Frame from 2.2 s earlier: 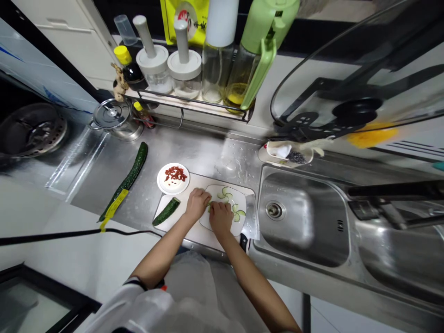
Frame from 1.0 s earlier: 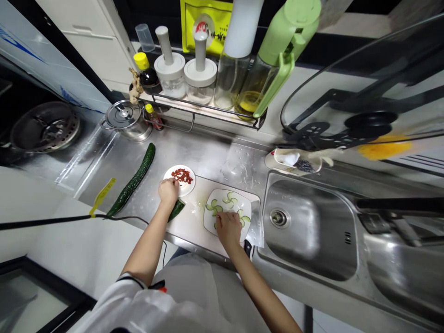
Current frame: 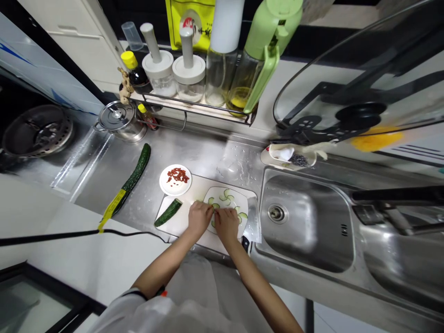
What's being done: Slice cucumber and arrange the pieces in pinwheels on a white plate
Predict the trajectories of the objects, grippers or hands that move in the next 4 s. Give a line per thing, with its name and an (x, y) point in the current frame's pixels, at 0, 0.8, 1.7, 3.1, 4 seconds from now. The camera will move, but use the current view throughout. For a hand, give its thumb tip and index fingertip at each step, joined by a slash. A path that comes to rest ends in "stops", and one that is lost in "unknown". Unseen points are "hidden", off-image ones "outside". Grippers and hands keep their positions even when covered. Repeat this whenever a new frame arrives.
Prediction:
left hand: (211, 208)/(212, 208) (209, 208)/(211, 209) (195, 200)/(196, 198) (178, 185)/(179, 186) (226, 198)/(224, 201)
right hand: (217, 213)/(216, 211) (216, 211)/(213, 206) (219, 212)/(215, 207) (221, 214)/(218, 210) (232, 207)/(230, 200)

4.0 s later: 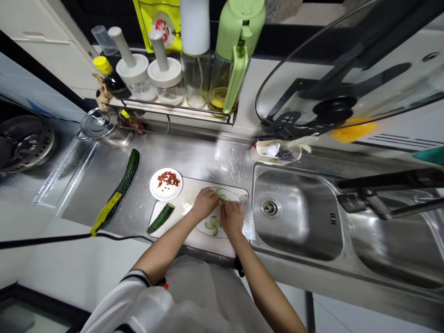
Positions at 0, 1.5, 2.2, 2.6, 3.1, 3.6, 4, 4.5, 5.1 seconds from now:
left hand: (218, 199)/(216, 202) (168, 188)/(169, 187) (159, 184)/(160, 185) (160, 187)/(161, 188) (210, 210)/(211, 210) (230, 216)/(229, 219) stops
right hand: (224, 207)/(221, 200) (221, 210)/(218, 204) (218, 212)/(215, 207) (219, 213)/(216, 208) (236, 222)/(233, 216) stops

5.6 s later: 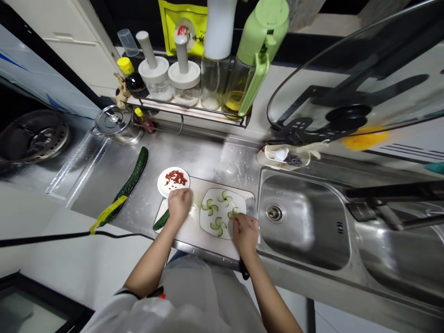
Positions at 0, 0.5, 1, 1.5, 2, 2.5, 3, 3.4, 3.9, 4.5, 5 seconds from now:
left hand: (188, 193)/(189, 191) (164, 180)/(165, 177) (165, 180)/(166, 180) (185, 195)/(187, 194) (216, 225)/(216, 226) (216, 228)/(217, 229) (217, 228)/(219, 228) (215, 226)/(217, 227) (198, 217)/(198, 209) (204, 220)/(202, 214) (204, 220)/(202, 215)
right hand: (236, 220)/(232, 216) (231, 219)/(228, 215) (229, 219)/(226, 215) (232, 221)/(228, 216) (229, 230)/(226, 225) (225, 233)/(221, 228) (225, 233)/(221, 227) (228, 233)/(224, 229) (247, 231)/(245, 225) (243, 227)/(241, 224) (241, 226)/(247, 227)

